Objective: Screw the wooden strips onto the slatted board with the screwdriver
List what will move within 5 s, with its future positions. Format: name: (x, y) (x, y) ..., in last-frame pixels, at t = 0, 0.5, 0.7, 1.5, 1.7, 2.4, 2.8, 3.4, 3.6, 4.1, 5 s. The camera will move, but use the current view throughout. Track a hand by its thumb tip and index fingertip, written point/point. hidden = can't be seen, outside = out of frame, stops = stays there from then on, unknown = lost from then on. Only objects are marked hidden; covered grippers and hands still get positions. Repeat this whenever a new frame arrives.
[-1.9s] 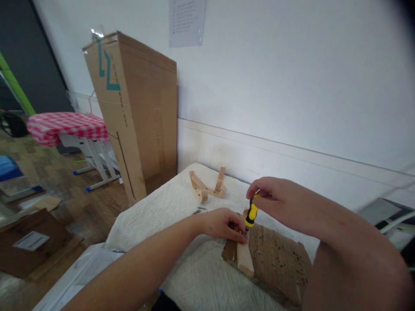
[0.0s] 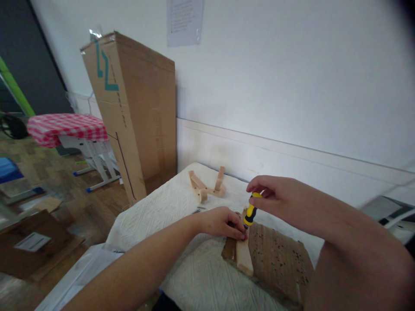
right hand: (254, 198)/(247, 197) (255, 203)/(247, 208) (257, 200)/(247, 206) (260, 202)/(248, 201) (255, 195)/(248, 195) (258, 201)/(249, 202) (263, 200)/(248, 198) (267, 201)/(252, 202) (262, 197)/(253, 198) (264, 199)/(257, 203) (268, 207)/(255, 210)

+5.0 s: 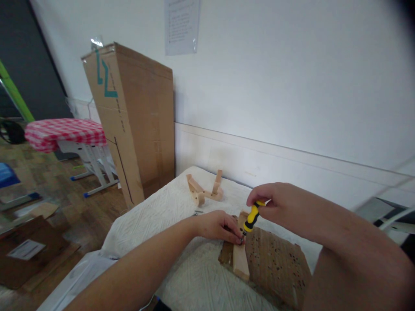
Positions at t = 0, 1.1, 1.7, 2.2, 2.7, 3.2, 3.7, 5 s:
yellow and black screwdriver: (251, 219) (250, 220) (247, 219) (247, 218) (240, 210) (245, 215) (250, 218) (250, 220)
right hand: (261, 209)/(250, 213) (254, 204)/(248, 212) (249, 207)/(243, 207) (259, 213)/(240, 208) (235, 208)/(227, 192) (250, 202)/(234, 199) (258, 203)/(244, 197) (248, 201)/(257, 209)

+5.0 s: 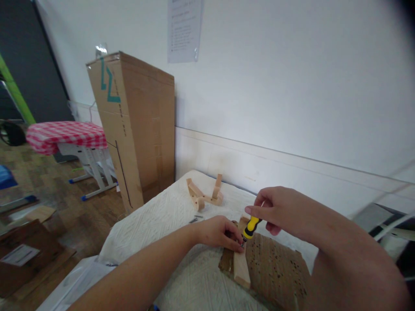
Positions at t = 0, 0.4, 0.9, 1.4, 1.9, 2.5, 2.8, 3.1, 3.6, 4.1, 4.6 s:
yellow and black screwdriver: (251, 225) (250, 222) (251, 221) (251, 223) (248, 221) (249, 225) (248, 223) (250, 225) (252, 227) (248, 224) (234, 213)
right hand: (249, 207)/(257, 215) (263, 217)/(253, 222) (261, 211)/(248, 215) (260, 207)/(251, 214) (257, 211)/(245, 211) (253, 212)/(245, 209) (256, 215)/(246, 217) (255, 209)/(245, 208) (249, 205)/(255, 213) (254, 213)/(247, 210) (238, 213)/(232, 203)

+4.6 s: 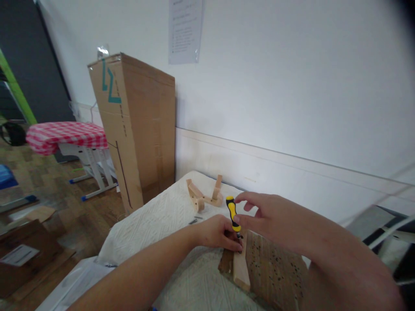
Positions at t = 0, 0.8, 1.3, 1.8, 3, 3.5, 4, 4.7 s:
yellow and black screwdriver: (234, 215) (245, 224) (250, 226) (252, 227) (253, 227) (253, 225) (248, 224) (245, 221)
left hand: (241, 253)/(237, 251) (245, 260)/(246, 260) (247, 257)/(245, 260) (245, 261)/(243, 263) (245, 257)/(247, 257) (252, 250)/(241, 250) (253, 241)/(255, 240) (249, 233)/(249, 230)
right hand: (238, 215)/(232, 205) (246, 209)/(243, 211) (260, 216)/(253, 222) (266, 218)/(253, 222) (257, 223)/(250, 228) (256, 213)/(250, 210) (249, 211)/(244, 215) (247, 209)/(241, 214)

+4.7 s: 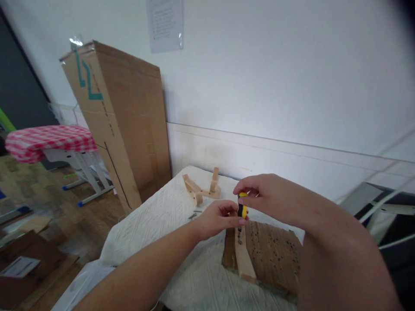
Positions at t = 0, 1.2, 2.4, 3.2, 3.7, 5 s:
yellow and black screwdriver: (243, 211) (246, 214) (252, 214) (245, 211) stops
left hand: (247, 222)/(247, 219) (251, 234)/(243, 221) (249, 226)/(250, 220) stops
right hand: (243, 199)/(238, 204) (236, 194)/(250, 202) (243, 193)/(254, 199) (246, 204)/(245, 211) (248, 204)/(240, 209) (233, 190)/(251, 200)

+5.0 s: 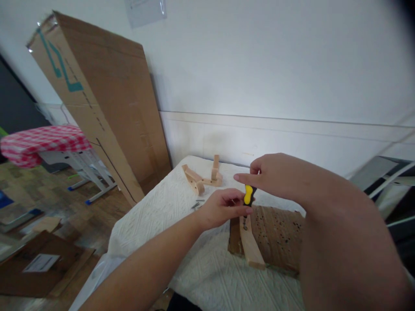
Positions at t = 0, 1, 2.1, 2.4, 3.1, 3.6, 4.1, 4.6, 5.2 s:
yellow and black screwdriver: (249, 196) (251, 198) (251, 200) (253, 204) (256, 199) (253, 197) (248, 200) (252, 199) (256, 203)
left hand: (256, 214)/(253, 207) (254, 213)/(251, 207) (255, 215)/(249, 207) (258, 220)/(253, 211) (258, 210)/(257, 206) (257, 214)/(249, 210) (253, 214)/(253, 216) (255, 216)/(252, 211) (256, 217)/(254, 215)
right hand: (234, 176)/(255, 185) (240, 180)/(254, 188) (247, 185)/(263, 193) (245, 192)/(258, 198) (256, 186)/(252, 183) (255, 189)/(251, 186) (252, 193)/(240, 182) (249, 194)/(249, 186) (270, 198)/(256, 193)

